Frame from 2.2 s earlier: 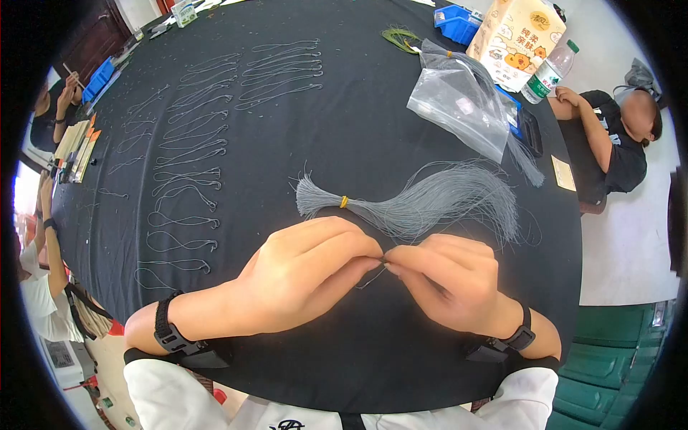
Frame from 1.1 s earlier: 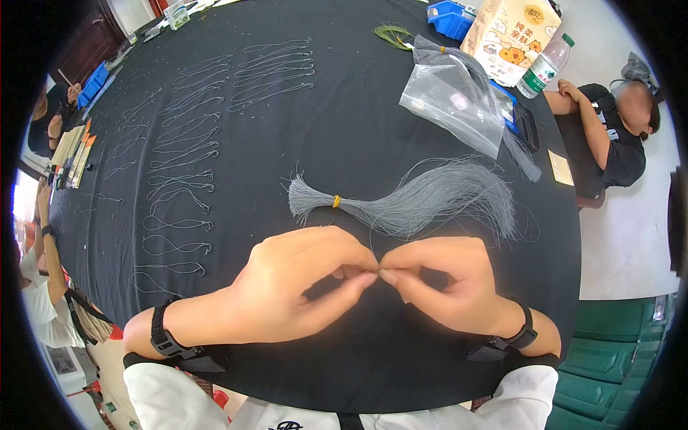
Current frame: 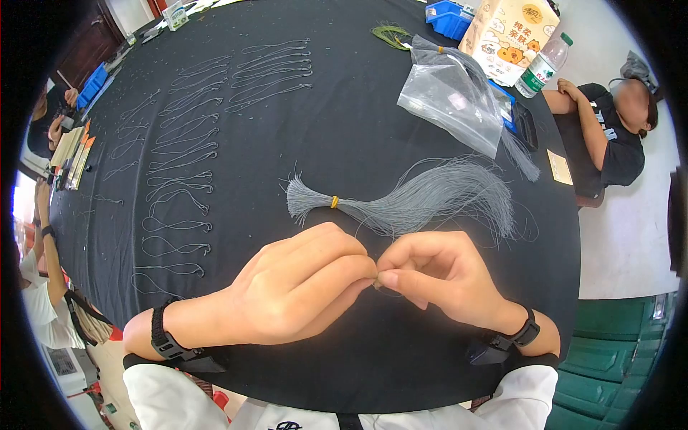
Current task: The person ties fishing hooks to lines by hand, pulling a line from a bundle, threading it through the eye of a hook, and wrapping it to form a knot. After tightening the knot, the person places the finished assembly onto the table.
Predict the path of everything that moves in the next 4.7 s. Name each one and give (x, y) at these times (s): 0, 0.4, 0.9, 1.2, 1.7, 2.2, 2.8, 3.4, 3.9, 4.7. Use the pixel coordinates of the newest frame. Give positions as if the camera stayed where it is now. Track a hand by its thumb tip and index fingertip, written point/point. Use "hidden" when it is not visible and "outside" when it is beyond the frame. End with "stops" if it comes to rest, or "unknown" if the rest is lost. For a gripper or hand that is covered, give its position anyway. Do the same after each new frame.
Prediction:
small metal fishing hook: (375, 282) (372, 267) (373, 270) (373, 272) (375, 275) (375, 276) (365, 257) (343, 220) (325, 198) (219, 116)
single gray fishing line: (380, 284) (378, 273) (378, 275) (378, 276) (379, 278) (379, 280) (370, 269) (343, 250) (339, 246) (312, 196)
right hand: (385, 278)/(377, 279) (390, 270)/(389, 270) (386, 273)/(391, 273) (384, 274)/(387, 274) (386, 276)/(381, 274) (385, 272)/(378, 272) (392, 262)/(380, 256) (359, 290)/(351, 277) (360, 308)/(362, 298) (419, 303)/(419, 289)

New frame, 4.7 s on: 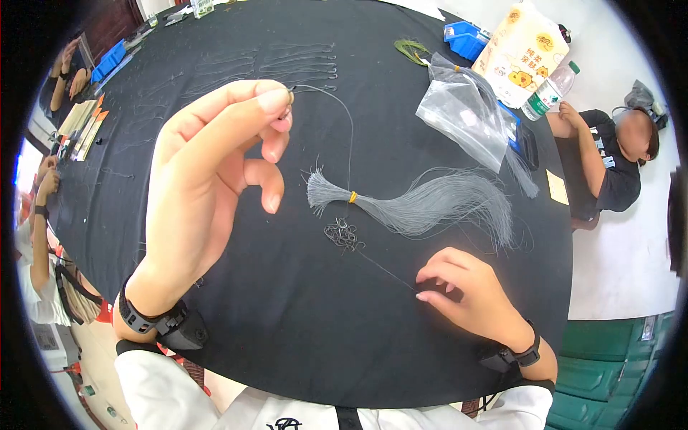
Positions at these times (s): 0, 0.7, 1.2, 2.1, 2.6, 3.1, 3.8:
small metal fishing hook: (291, 92) (243, 57) (239, 58) (220, 47) (305, 115) (384, 241) (384, 246)
single gray fishing line: (349, 183) (343, 174) (347, 155) (349, 135) (356, 237) (388, 246) (388, 243)
left hand: (265, 82)/(283, 109) (206, 58)/(236, 81) (209, 55)/(231, 80) (195, 57)/(208, 64) (274, 102)/(296, 127) (375, 231)/(381, 237) (381, 248)/(380, 247)
right hand: (426, 297)/(427, 283) (427, 288)/(431, 282) (447, 280)/(447, 274) (461, 242)/(461, 232) (428, 285)/(428, 268) (398, 261)/(392, 234) (403, 261)/(400, 236)

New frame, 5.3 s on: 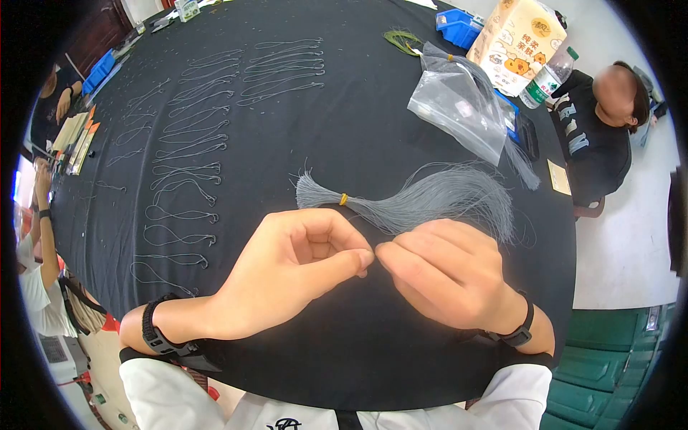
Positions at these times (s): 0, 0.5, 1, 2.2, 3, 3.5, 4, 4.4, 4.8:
small metal fishing hook: (373, 255) (377, 257) (373, 249) (367, 237) (378, 255) stops
left hand: (366, 257)/(366, 256) (369, 265)/(372, 257) (362, 252)/(362, 246) (337, 241)/(346, 230) (347, 255)/(364, 244) (349, 258)/(363, 250) stops
right hand: (392, 271)/(390, 252) (401, 266)/(395, 258) (390, 257)/(383, 235) (383, 267)/(376, 262) (395, 269)/(400, 262) (396, 274)/(400, 257) (400, 265)/(403, 256) (391, 282)/(392, 270) (387, 279)/(387, 263)

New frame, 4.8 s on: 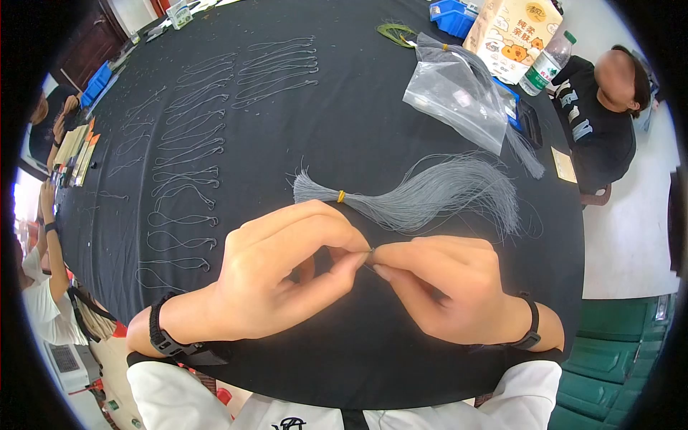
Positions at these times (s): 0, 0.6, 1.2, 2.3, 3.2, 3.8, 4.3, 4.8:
small metal fishing hook: (371, 253) (376, 258) (385, 274) (367, 241) (382, 266) (373, 253) (370, 247) (367, 244)
single gray fishing line: (373, 260) (381, 260) (380, 265) (354, 317) (383, 253) (366, 279) (362, 262) (361, 259)
left hand: (343, 259)/(355, 247) (346, 260)/(361, 250) (355, 273)/(366, 264) (343, 244)/(350, 232) (351, 266)/(364, 254) (344, 243)/(354, 236) (348, 248)/(358, 241) (346, 251)/(355, 235)
right hand: (384, 276)/(383, 260) (393, 276)/(395, 259) (388, 263)/(388, 251) (363, 255)/(338, 264) (399, 241)/(389, 225) (362, 273)/(348, 268) (374, 287)/(358, 267) (381, 289)/(366, 269)

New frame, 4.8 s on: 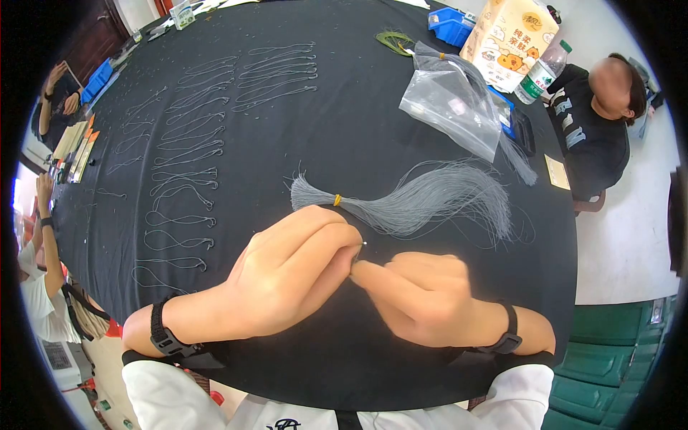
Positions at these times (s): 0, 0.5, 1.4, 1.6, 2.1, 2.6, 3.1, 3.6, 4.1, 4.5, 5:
small metal fishing hook: (362, 245) (378, 271) (375, 270) (373, 268) (368, 254) (377, 271) (364, 248) (381, 273) (384, 270) (380, 277) (371, 266)
single gray fishing line: (356, 259) (377, 255) (370, 282) (366, 288) (356, 271) (377, 258) (357, 261) (383, 260) (387, 258) (376, 266) (361, 278)
left hand: (341, 251)/(351, 236) (351, 269)/(364, 261) (347, 263)/(358, 257) (341, 259)/(354, 255) (335, 250)/(348, 245) (347, 265)/(359, 259) (333, 244)/(345, 243) (358, 269)/(364, 258) (360, 274)/(369, 260) (353, 270)/(362, 265) (341, 261)/(348, 249)
right hand: (375, 289)/(360, 269) (392, 242)/(387, 230) (366, 263)/(351, 266) (362, 274)/(348, 276) (365, 296)/(356, 283) (389, 247)/(381, 229) (359, 284)/(352, 270) (402, 251)/(395, 227) (400, 243)/(396, 224) (383, 254)/(373, 241) (359, 291)/(347, 270)

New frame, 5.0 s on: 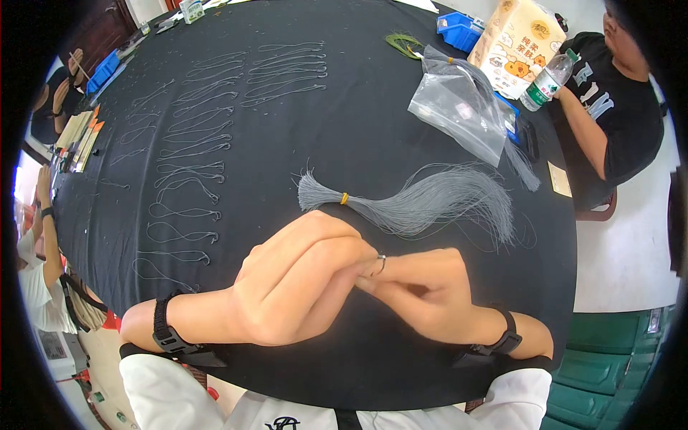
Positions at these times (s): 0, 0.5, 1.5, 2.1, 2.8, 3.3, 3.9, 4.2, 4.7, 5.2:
small metal fishing hook: (381, 263) (385, 267) (391, 276) (385, 263) (384, 282) (380, 261) (378, 246) (388, 237) (379, 248) (377, 257)
single gray fishing line: (370, 276) (387, 273) (385, 263) (377, 279) (377, 297) (372, 277) (379, 249) (378, 229) (380, 246) (377, 255)
left hand: (350, 258)/(360, 246) (356, 260)/(373, 256) (361, 270)/(374, 262) (350, 260)/(368, 253) (354, 269)/(369, 263) (356, 254)/(363, 248) (359, 247)/(367, 227) (360, 246)/(362, 214) (363, 261)/(370, 237) (357, 266)/(362, 252)
right hand: (365, 289)/(355, 267) (405, 278)/(403, 255) (390, 252)/(384, 237) (386, 303)/(379, 288) (371, 281)/(354, 281) (366, 257)/(356, 251) (386, 248)/(377, 245) (400, 243)/(383, 241) (388, 255)/(380, 248) (383, 258)/(383, 249)

